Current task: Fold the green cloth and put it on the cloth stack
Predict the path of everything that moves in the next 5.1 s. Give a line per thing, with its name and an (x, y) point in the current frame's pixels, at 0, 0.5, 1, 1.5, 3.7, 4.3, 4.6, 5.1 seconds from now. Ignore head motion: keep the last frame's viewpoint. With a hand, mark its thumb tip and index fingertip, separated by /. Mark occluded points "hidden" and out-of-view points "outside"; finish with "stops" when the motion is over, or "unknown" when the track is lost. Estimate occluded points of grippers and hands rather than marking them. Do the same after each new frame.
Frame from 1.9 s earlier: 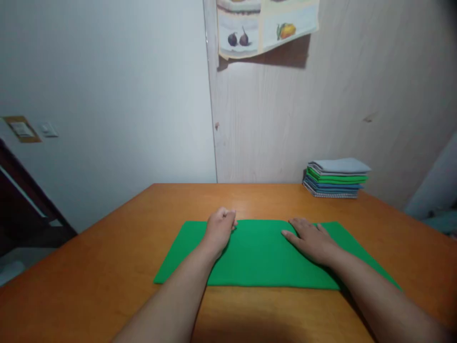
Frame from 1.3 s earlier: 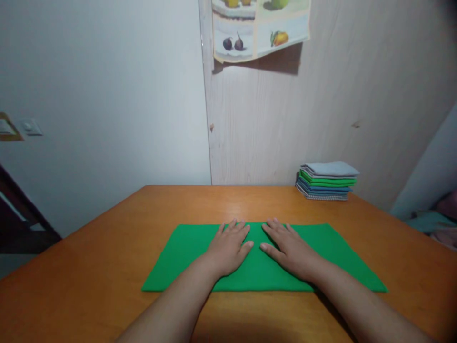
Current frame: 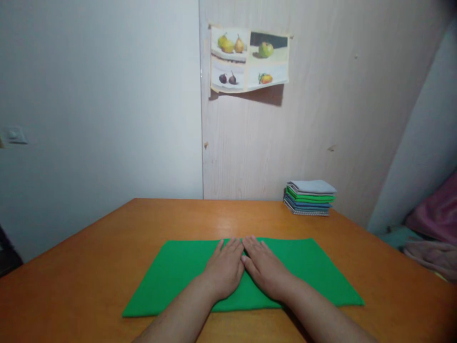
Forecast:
left hand: (243, 261)/(245, 244) (242, 260)/(237, 243) (242, 261)/(234, 241) unknown
right hand: (243, 258)/(243, 241) (256, 253)/(260, 238) (273, 247)/(280, 236) (292, 239)/(302, 236) (359, 285)/(363, 295) (365, 294)/(363, 296) (319, 261)/(318, 266) (239, 259)/(243, 242)

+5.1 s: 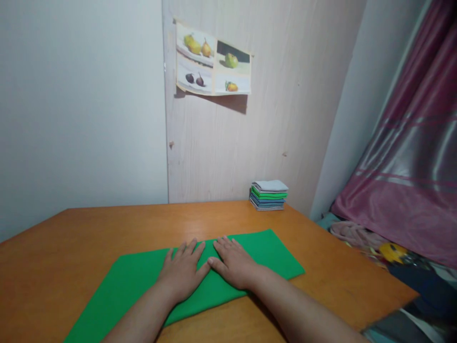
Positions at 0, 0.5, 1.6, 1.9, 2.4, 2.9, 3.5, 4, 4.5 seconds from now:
left hand: (212, 262)/(204, 246) (212, 262)/(204, 245) (244, 252)/(234, 238) (254, 255)/(241, 241) (212, 261)/(198, 246) (180, 266)/(158, 254) (165, 266)/(145, 256) (161, 264)/(151, 261) (213, 278)/(204, 258)
right hand: (209, 261)/(213, 244) (250, 242)/(256, 232) (241, 252)/(241, 237) (243, 254)/(241, 239) (241, 256)/(240, 240) unknown

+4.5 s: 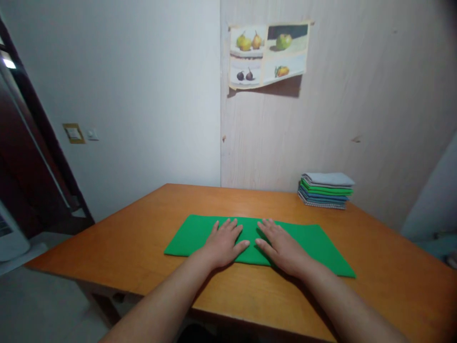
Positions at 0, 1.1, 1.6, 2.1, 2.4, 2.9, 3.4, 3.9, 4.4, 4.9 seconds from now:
green cloth: (253, 241) (253, 241) (250, 239) (254, 232) (253, 231) (255, 247) stops
left hand: (248, 242)/(242, 228) (194, 252)/(195, 236) (185, 254)/(197, 244) (185, 219)/(185, 221) (178, 191)/(178, 192) (196, 218)/(190, 222) (211, 213)/(212, 210) (248, 239)/(249, 228) (251, 239)/(247, 226) unknown
right hand: (258, 242)/(259, 225) (333, 264)/(327, 246) (337, 268)/(325, 258) (341, 230)/(336, 230) (348, 203)/(343, 207) (315, 222)/(315, 229) (297, 213)/(296, 216) (251, 237)/(254, 224) (281, 236)/(290, 227) (296, 236)/(311, 229)

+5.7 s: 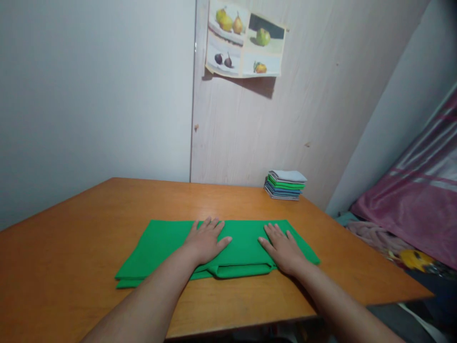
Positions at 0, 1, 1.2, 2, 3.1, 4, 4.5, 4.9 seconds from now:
left hand: (232, 238)/(225, 223) (227, 237)/(221, 224) (224, 236)/(210, 222) (181, 238)/(164, 227) (184, 244)/(169, 228) (192, 239)/(178, 227) (194, 248)/(186, 231) (145, 234)/(137, 247)
right hand: (261, 238)/(265, 226) (229, 241)/(234, 225) (230, 242)/(234, 225) (225, 238)/(232, 223) stops

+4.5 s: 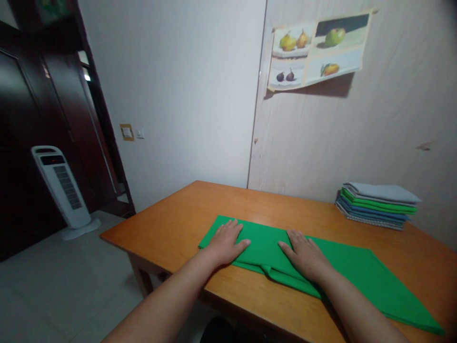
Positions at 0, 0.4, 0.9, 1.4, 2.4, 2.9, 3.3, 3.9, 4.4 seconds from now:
green cloth: (284, 257) (284, 257) (282, 256) (284, 254) (301, 260) (310, 262) (310, 262) (310, 263) (306, 260)
left hand: (249, 241)/(244, 227) (215, 220)/(210, 228) (223, 229)/(214, 230) (227, 219)/(226, 221) unknown
right hand: (280, 245)/(288, 232) (281, 245)/(288, 232) (279, 244)/(287, 232) (279, 243)/(287, 231) (282, 243)/(286, 230) (286, 244)/(284, 230) (292, 235)/(285, 230) (285, 238)/(285, 228) (280, 247)/(281, 226)

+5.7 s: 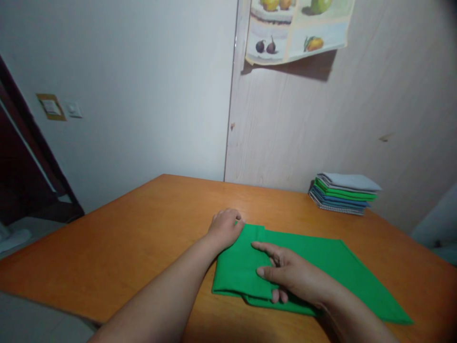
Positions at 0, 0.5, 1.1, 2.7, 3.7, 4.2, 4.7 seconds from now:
green cloth: (286, 268) (291, 266) (291, 266) (291, 266) (282, 266) (276, 266) (267, 264)
left hand: (246, 221)/(243, 223) (266, 240)/(265, 236) (268, 250)/(264, 233) unknown
right hand: (257, 270)/(252, 245) (260, 280)/(246, 255) (269, 266)/(272, 278) (293, 252)/(296, 237) unknown

